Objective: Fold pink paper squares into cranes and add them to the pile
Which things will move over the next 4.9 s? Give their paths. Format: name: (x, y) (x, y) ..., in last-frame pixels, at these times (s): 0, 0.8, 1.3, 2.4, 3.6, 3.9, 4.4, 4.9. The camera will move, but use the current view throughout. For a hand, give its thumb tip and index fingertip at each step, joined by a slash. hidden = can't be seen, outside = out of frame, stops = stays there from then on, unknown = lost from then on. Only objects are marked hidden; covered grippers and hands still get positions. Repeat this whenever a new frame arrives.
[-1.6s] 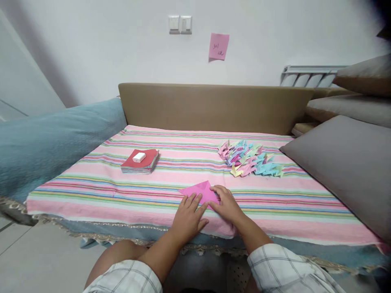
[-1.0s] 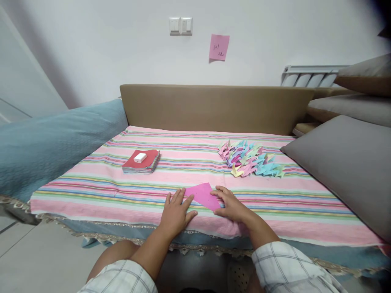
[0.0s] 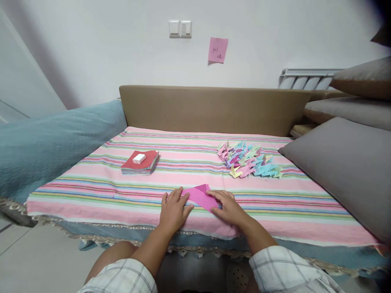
pink origami paper: (202, 195) (199, 195) (203, 204) (197, 193) stops
left hand: (191, 205)/(190, 194) (192, 206)/(196, 206) (186, 208)/(191, 207) (183, 199)/(179, 203) (204, 218)/(204, 204) (204, 218)/(204, 204) (196, 212)/(196, 204) (175, 205)/(174, 209)
right hand: (212, 208)/(206, 192) (211, 209)/(199, 202) (220, 197)/(215, 197) (215, 196)/(220, 201) (209, 198)/(218, 198) (208, 200)/(216, 196) (217, 199)/(220, 200) (217, 199)/(220, 200)

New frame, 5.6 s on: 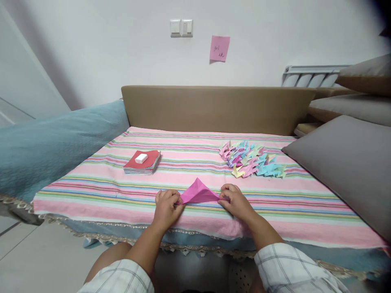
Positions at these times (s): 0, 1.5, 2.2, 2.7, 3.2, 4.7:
pink origami paper: (199, 192) (197, 193) (204, 194) (207, 197) (206, 196) (206, 200)
left hand: (183, 203)/(181, 205) (188, 192)/(185, 189) (196, 205)/(197, 197) (198, 204)/(200, 204) (196, 204)/(200, 196) (196, 211)/(202, 198)
right hand: (220, 200)/(220, 200) (202, 203)/(199, 195) (204, 200)/(202, 196) (211, 201)/(209, 202) (206, 200)/(203, 198) (211, 203)/(209, 203)

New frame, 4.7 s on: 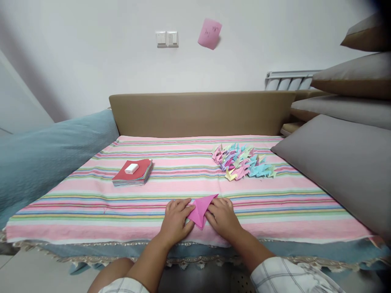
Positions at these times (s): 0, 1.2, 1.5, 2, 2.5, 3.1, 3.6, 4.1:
left hand: (192, 220)/(197, 207) (193, 230)/(197, 208) (190, 223)/(193, 214) (191, 214)/(198, 206) (202, 228)/(197, 206) (198, 221)/(199, 216) (193, 213)/(194, 215) (190, 212)/(191, 211)
right hand: (206, 211)/(205, 211) (201, 224)/(198, 220) (205, 223)/(198, 222) (208, 218)/(199, 216) (218, 203)/(212, 191) (212, 206)/(208, 193) (212, 202)/(209, 191) (208, 199)/(208, 188)

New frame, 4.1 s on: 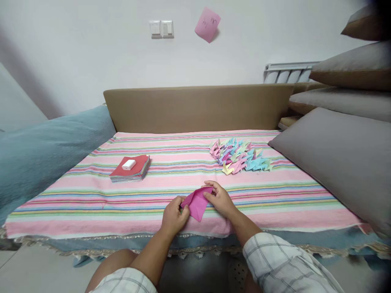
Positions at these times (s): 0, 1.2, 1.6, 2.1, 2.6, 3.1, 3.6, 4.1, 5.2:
left hand: (186, 206)/(188, 204) (186, 205)/(186, 206) (186, 206)/(187, 205) (195, 213)/(195, 198) (199, 220)/(199, 200) (196, 217)/(198, 200) (199, 220)/(200, 205) (200, 227)/(202, 210) (184, 206)/(189, 210)
right hand: (204, 193)/(204, 183) (213, 184)/(200, 186) (210, 186)/(197, 190) (207, 190)/(195, 193) (209, 189)/(199, 192) (208, 199)/(206, 213) (212, 196)/(210, 211) (208, 196)/(204, 204) (200, 203)/(195, 201)

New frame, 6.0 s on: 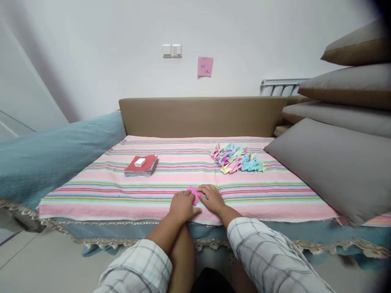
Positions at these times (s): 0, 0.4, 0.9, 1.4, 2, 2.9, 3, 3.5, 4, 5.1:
left hand: (199, 210)/(195, 200) (191, 200)/(194, 195) (192, 201)/(194, 196) (181, 192)/(184, 187) (182, 190)/(188, 186) (185, 192)/(189, 192) (186, 193)/(189, 192) (185, 194)/(189, 190) (186, 193)/(191, 190) (189, 187)/(194, 181)
right hand: (200, 195)/(196, 191) (199, 194)/(196, 190) (196, 191)/(193, 186) (194, 189)/(191, 184) (195, 189)/(194, 189) (196, 193)/(195, 190) stops

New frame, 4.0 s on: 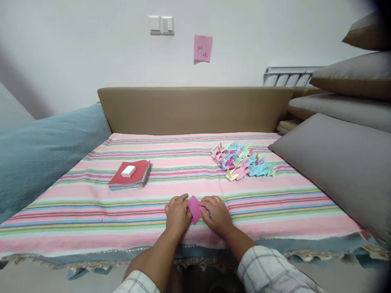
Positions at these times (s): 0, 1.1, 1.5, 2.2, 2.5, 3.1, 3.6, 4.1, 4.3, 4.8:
left hand: (189, 211)/(194, 206) (192, 203)/(197, 194) (197, 209)/(201, 198) (200, 221)/(196, 207) (198, 215)/(199, 208) (197, 214)/(198, 201) (202, 214)/(203, 201) (196, 206)/(197, 197) (190, 205)/(193, 201) (194, 208)/(196, 202)
right hand: (202, 210)/(199, 206) (202, 210)/(199, 206) (203, 209)/(201, 207) (205, 211)/(202, 207) (205, 209)/(201, 207) (205, 208)/(204, 208) (211, 212)/(206, 201) (208, 211)/(206, 210) stops

